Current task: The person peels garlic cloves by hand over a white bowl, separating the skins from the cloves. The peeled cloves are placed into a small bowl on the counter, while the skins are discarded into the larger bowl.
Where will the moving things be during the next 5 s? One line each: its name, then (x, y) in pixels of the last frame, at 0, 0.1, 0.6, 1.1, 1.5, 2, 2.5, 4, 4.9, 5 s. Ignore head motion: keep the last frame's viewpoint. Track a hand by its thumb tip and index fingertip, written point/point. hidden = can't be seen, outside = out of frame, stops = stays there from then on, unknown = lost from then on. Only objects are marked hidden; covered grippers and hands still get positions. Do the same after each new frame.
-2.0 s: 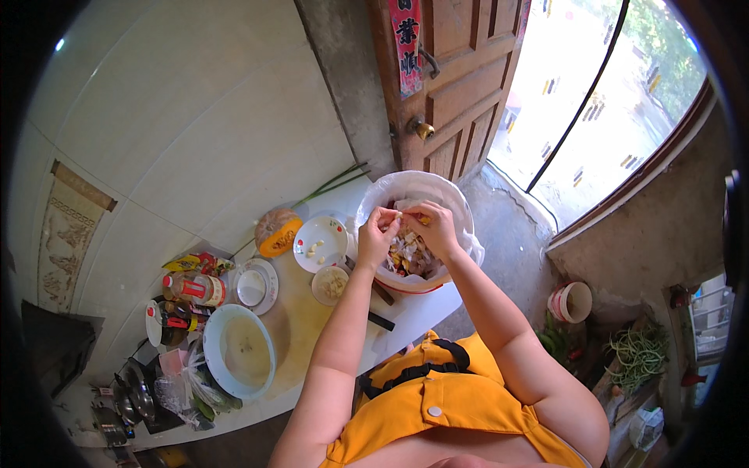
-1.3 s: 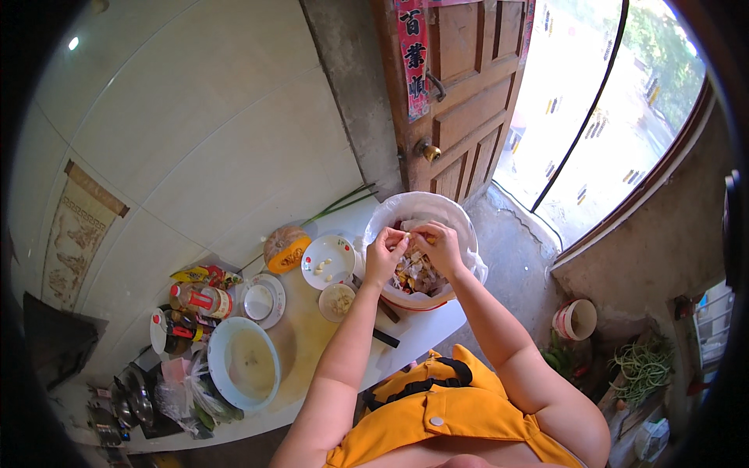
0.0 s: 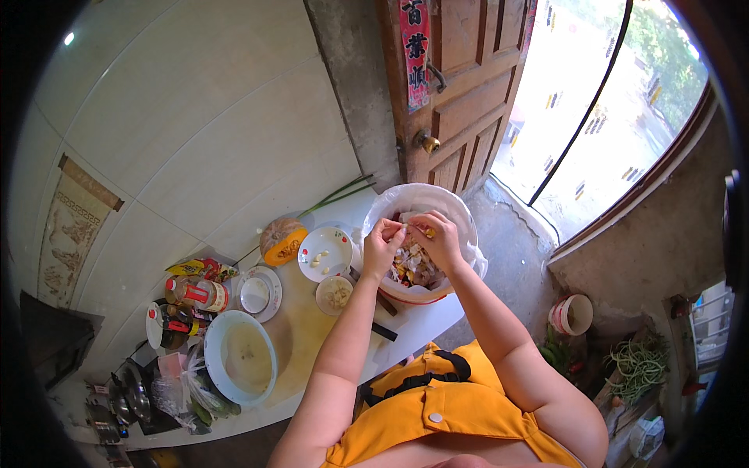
left hand: (403, 229)/(399, 229) (403, 229)/(400, 229) (402, 228)/(400, 228) (402, 228)/(401, 228) (402, 228)/(402, 228) (400, 225)/(401, 226) (399, 226)/(400, 227) (406, 226)/(411, 220) (403, 227)/(406, 214) (401, 225)/(402, 211)
right hand: (414, 228)/(414, 221) (415, 229)/(414, 222) (416, 228)/(415, 221) (416, 228)/(416, 224) (418, 226)/(417, 224) (414, 228)/(416, 223) (416, 227)/(417, 222) (416, 227)/(417, 223) (427, 216)/(427, 213) (423, 218)/(424, 213)

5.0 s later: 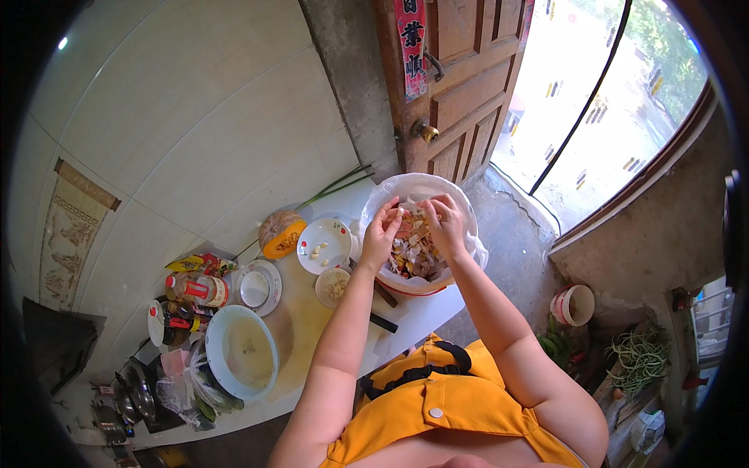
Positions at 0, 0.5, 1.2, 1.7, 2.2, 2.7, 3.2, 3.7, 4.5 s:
garlic clove: (400, 209) (405, 214) (405, 218) (404, 218) (403, 220) (400, 214) (403, 212) (393, 207) (347, 216)
left hand: (400, 215)/(401, 201) (403, 222)/(404, 210) (401, 226)/(406, 212) (401, 224)/(405, 212) (404, 222)/(403, 215) (399, 216)/(399, 210) (401, 217)/(403, 208) (384, 207)/(394, 207) (335, 219)/(341, 218)
right hand: (423, 208)/(424, 203) (413, 218)/(414, 211) (414, 218)/(414, 213) (414, 219)/(413, 213) (417, 217)/(418, 215) (416, 216)/(418, 208) (415, 214)/(418, 211) (419, 213)/(418, 207) (409, 223)/(413, 214)

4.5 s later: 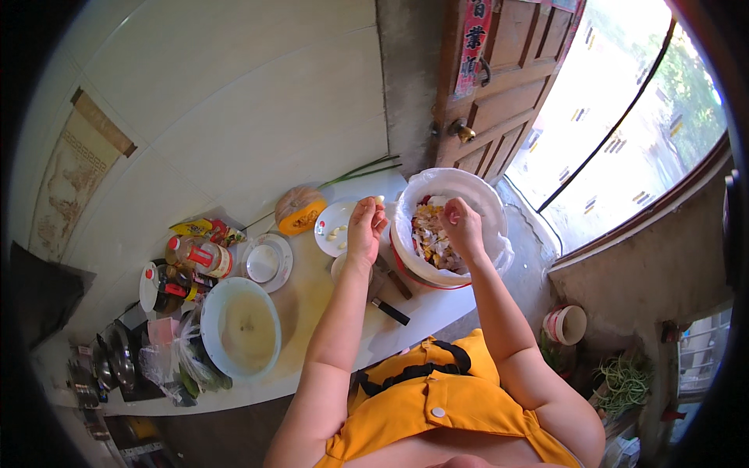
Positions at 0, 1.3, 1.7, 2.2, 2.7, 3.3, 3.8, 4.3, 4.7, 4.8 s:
garlic clove: (379, 200) (353, 237) (353, 237) (353, 237) (353, 237) (353, 237) hidden hidden hidden hidden
garlic clove: hidden hidden hidden hidden (350, 264) hidden hidden (421, 193) (437, 206) (439, 206)
left hand: (369, 201)/(374, 201) (336, 247)/(337, 244) (365, 277)/(365, 267) (350, 269)/(351, 266) (338, 256)/(347, 252) (351, 260)/(355, 258) (330, 228)/(356, 220) (420, 202)/(419, 191) (433, 212)/(440, 197) (433, 213)/(441, 199)
right hand: (440, 217)/(445, 209) (369, 245)/(368, 242) (367, 261)/(363, 256) (367, 270)/(362, 266) (357, 277)/(355, 274) (362, 272)/(358, 264) (353, 250)/(347, 241) (424, 197)/(423, 193) (444, 209)/(442, 210) (445, 212)/(443, 213)

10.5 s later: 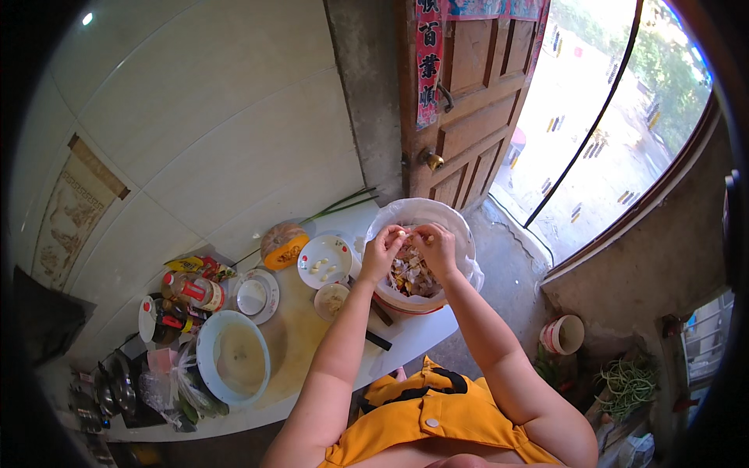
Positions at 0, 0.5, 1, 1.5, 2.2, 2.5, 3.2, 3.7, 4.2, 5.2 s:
left hand: (402, 235)/(404, 231) (401, 236)/(406, 227) (401, 238)/(407, 231) (405, 239)/(408, 231) (395, 230)/(401, 222) (401, 239)/(407, 225) (403, 241)/(406, 230) (388, 230)/(398, 226) (395, 233)/(401, 228) (386, 231)/(391, 231)

